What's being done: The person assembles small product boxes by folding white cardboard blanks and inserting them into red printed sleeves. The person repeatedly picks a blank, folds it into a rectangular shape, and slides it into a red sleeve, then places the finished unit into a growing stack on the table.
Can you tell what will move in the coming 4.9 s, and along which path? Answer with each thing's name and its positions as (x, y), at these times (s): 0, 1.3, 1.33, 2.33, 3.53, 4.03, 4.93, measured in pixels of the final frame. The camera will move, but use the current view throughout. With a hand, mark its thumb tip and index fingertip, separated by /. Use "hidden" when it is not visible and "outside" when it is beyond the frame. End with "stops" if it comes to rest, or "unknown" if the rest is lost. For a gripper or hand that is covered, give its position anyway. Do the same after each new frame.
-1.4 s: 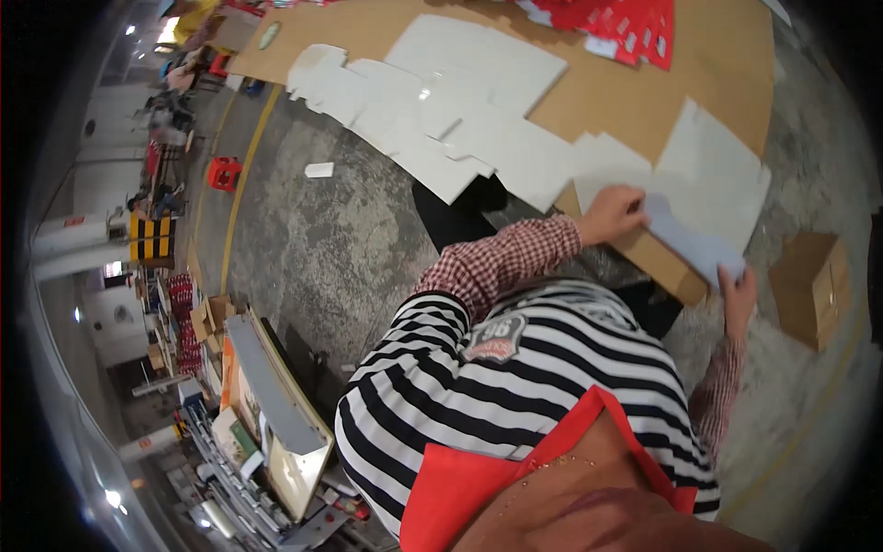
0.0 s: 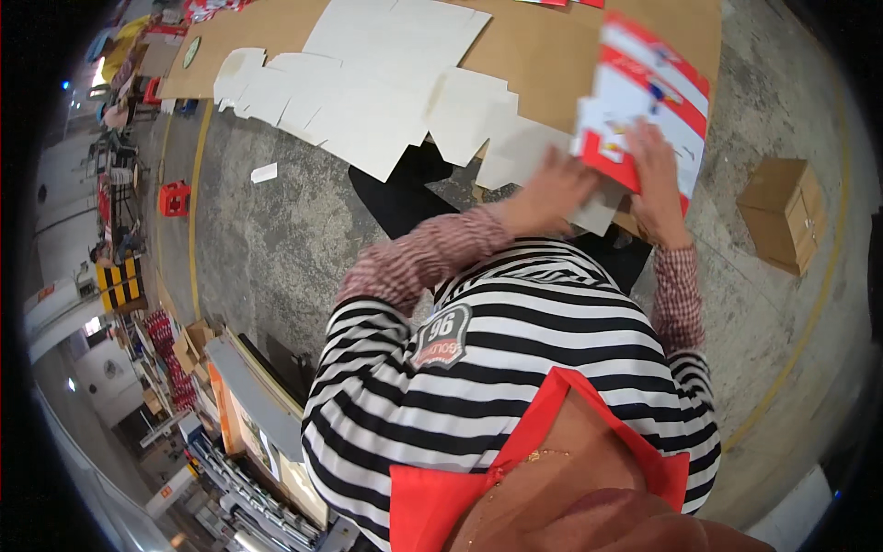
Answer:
red and white carton blank: (635, 121) (614, 145) (615, 145) (638, 145) outside outside hidden
red and white carton blank: (375, 80) (375, 80) (375, 80) (375, 80) (345, 80) (574, 128) (641, 161)
left hand: (565, 220)/(594, 174) (468, 149)/(452, 145) (472, 147)/(459, 143) (582, 157)/(581, 106) (380, 176)/(373, 152) (585, 253)/(627, 201) (551, 166)/(560, 134)
right hand: (643, 178)/(642, 129) (555, 202)/(545, 161) (555, 202)/(545, 161) (595, 190)/(594, 152) outside (647, 210)/(641, 182) (630, 211)/(637, 177)

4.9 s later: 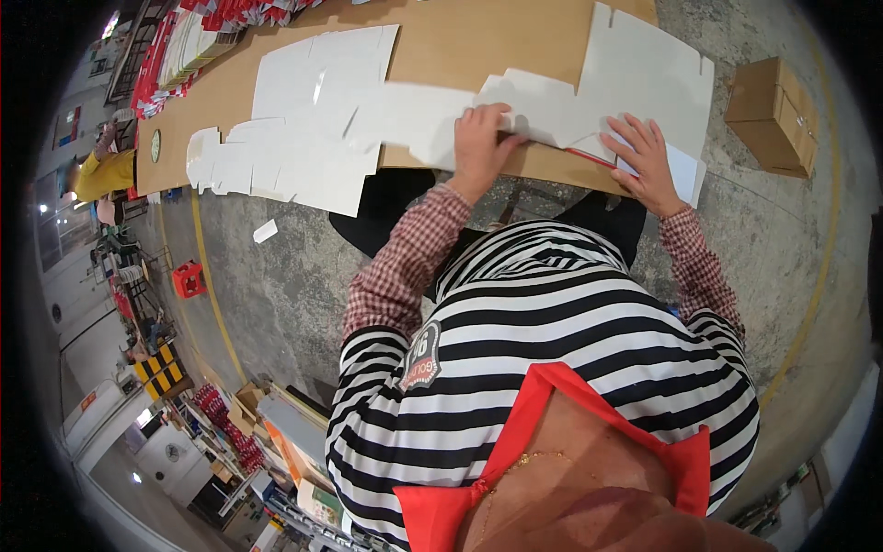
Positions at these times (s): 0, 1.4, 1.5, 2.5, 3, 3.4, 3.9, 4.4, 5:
red and white carton blank: (600, 117) (572, 99) (595, 98) (576, 115) (578, 113) (584, 115) (583, 110) (604, 90) (561, 58)
left hand: (514, 152)/(513, 117) (502, 173)/(502, 146) (505, 163)/(491, 153) (423, 176)/(388, 177) (532, 188)/(507, 108) (537, 176)/(513, 105) (528, 116)/(512, 79) (523, 114)/(521, 79) (534, 124)/(531, 117)
right hand: (607, 171)/(604, 134) (600, 140)/(566, 94) (606, 133)/(609, 77) (530, 192)/(505, 155) (563, 174)/(540, 130) (561, 174)/(545, 126) (588, 150)/(588, 118) (574, 149)/(582, 131) (565, 149)/(567, 119)

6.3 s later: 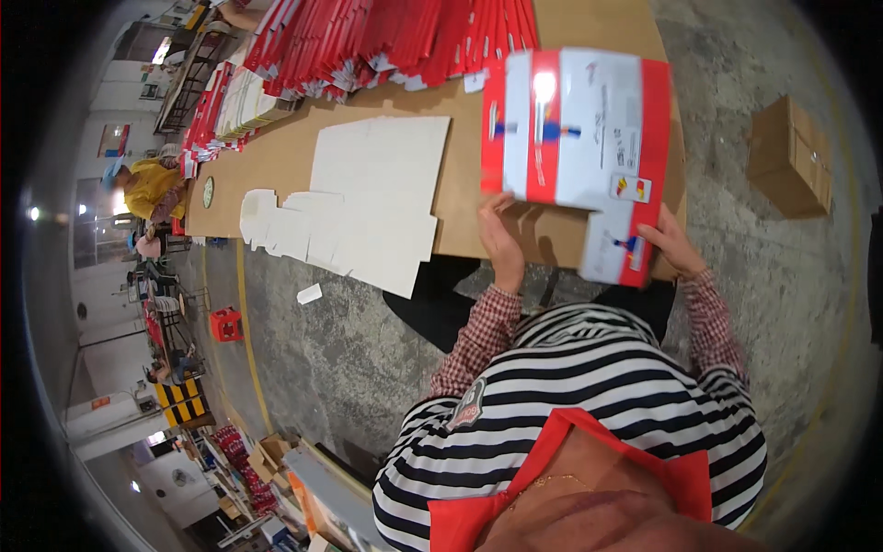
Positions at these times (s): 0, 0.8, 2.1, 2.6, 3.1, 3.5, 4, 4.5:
red and white carton blank: (586, 145) (545, 21) hidden hidden hidden hidden hidden hidden
red and white carton blank: (366, 207) (366, 207) (626, 200) (630, 204) (640, 216) (609, 190) (596, 188) (601, 202)
left hand: (488, 209)/(506, 194) (513, 232)/(516, 233) (603, 236)/(605, 223) (563, 234)/(559, 204) (628, 293)/(639, 234) (571, 282)/(578, 243) (510, 227)/(503, 209) (494, 291)/(495, 261)
right hand: (637, 225)/(635, 193) (559, 27)/(561, 13) (707, 229)/(714, 214) (637, 255)/(632, 223) (727, 259)/(743, 244) (634, 236)/(600, 195) (617, 225)/(614, 194) (567, 272)/(548, 242)

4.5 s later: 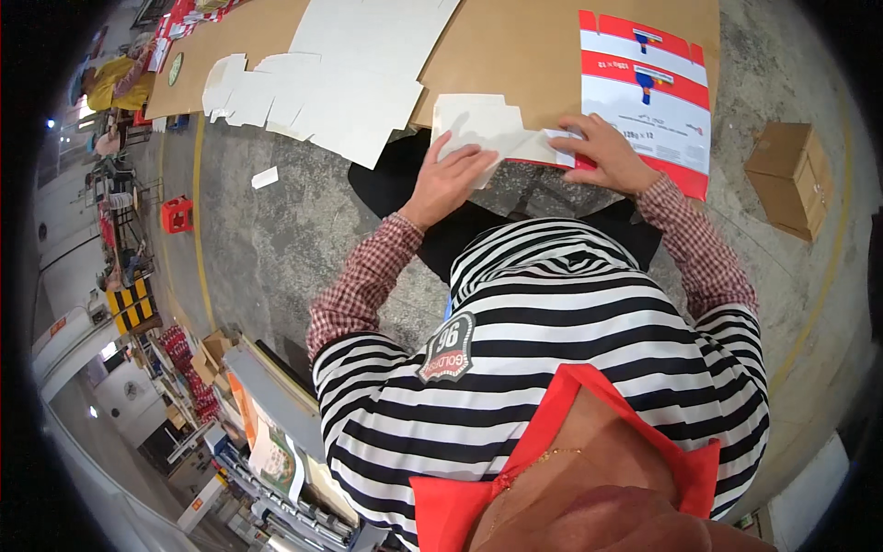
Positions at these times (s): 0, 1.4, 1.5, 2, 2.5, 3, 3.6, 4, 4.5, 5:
red and white carton blank: (621, 117) (645, 106) (642, 105) (696, 83) (641, 83) outside outside stops
red and white carton blank: (348, 80) (348, 80) (348, 80) (348, 80) (348, 80) (339, 62) (370, 30) (620, 101) (629, 84) (648, 92)
left hand: (478, 179)/(489, 145) (585, 108)/(576, 69) (586, 104)/(577, 65) (625, 110)/(615, 75) (410, 129)/(379, 107) (375, 153)/(366, 129) (400, 77)/(408, 67) (585, 201)/(628, 153) (602, 135)/(605, 123) (609, 115)/(609, 109)
right hand: (566, 176)/(553, 139) (663, 165)/(673, 140) (684, 170)/(700, 149) (680, 146)/(698, 140) (724, 117)/(721, 91) outside (652, 85)/(660, 38) (688, 204)/(685, 183) (700, 187)/(704, 179) (705, 175)/(709, 163)

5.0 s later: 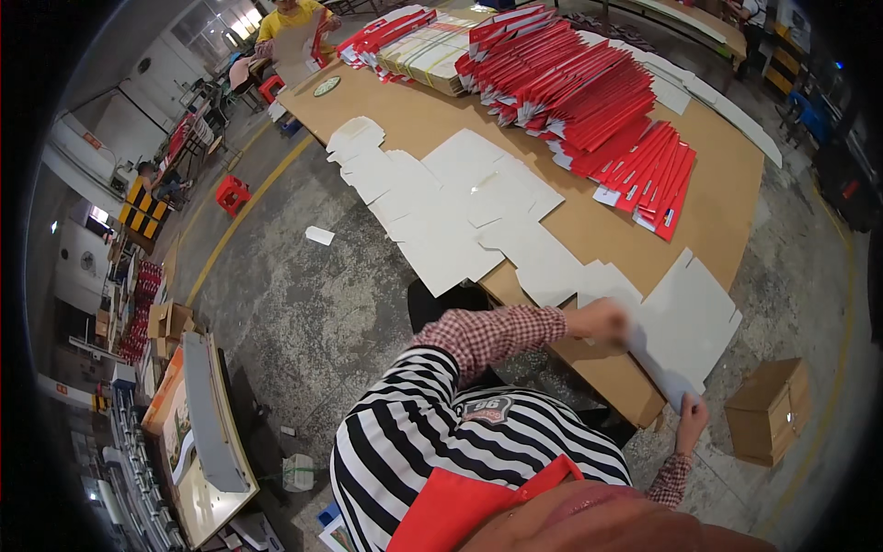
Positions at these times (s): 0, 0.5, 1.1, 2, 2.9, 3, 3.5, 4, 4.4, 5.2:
red and white carton blank: (655, 324) (652, 344) (657, 349) (638, 324) (636, 344) (636, 343) (654, 342) (652, 338) (693, 306) (654, 210)
left hand: (618, 336)/(620, 332) (585, 393)/(617, 367) (591, 408)/(631, 373) (572, 315)/(574, 299) (511, 309)/(496, 295) (521, 307)/(510, 297) (582, 370)/(605, 313) (600, 338)/(616, 312) (615, 355)/(629, 316) (417, 265)/(425, 258)
right hand: (678, 398)/(686, 390) (637, 387)/(644, 366) (654, 400)/(674, 385) (617, 360)/(636, 330) (563, 378)/(568, 348) (563, 377)/(569, 348) (601, 377)/(622, 341) (679, 402)/(691, 394) (642, 377)/(663, 358) (667, 218)/(670, 207)

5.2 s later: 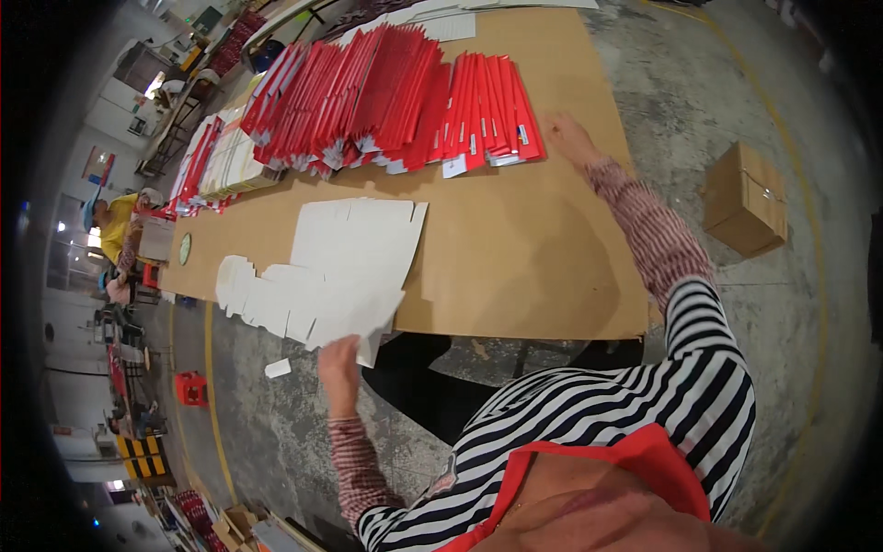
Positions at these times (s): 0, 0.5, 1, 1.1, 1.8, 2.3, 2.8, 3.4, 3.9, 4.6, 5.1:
red and white carton blank: (345, 276) (579, 293) (595, 276) (590, 274) (611, 258) (564, 243) (552, 248) (569, 271) (576, 263) (585, 254) (606, 233)
left hand: (354, 347)/(356, 337) (564, 355)/(571, 321) (581, 337)/(592, 303) (564, 336)/(571, 304) (611, 353)/(622, 292) (515, 319)/(515, 311) (471, 297)/(457, 287) (441, 331)/(417, 330) (543, 335)/(519, 268) (535, 267)/(530, 238) (529, 297)/(502, 262)
right hand: (542, 131)/(538, 117) (674, 328)/(667, 316) (609, 305)/(602, 276) (608, 305)/(600, 278) (710, 292)/(719, 282) (604, 292)/(579, 264) (567, 293)/(559, 265) (534, 343)/(516, 315) (571, 315)/(555, 276) (667, 286)/(671, 265) (677, 280)/(680, 242)

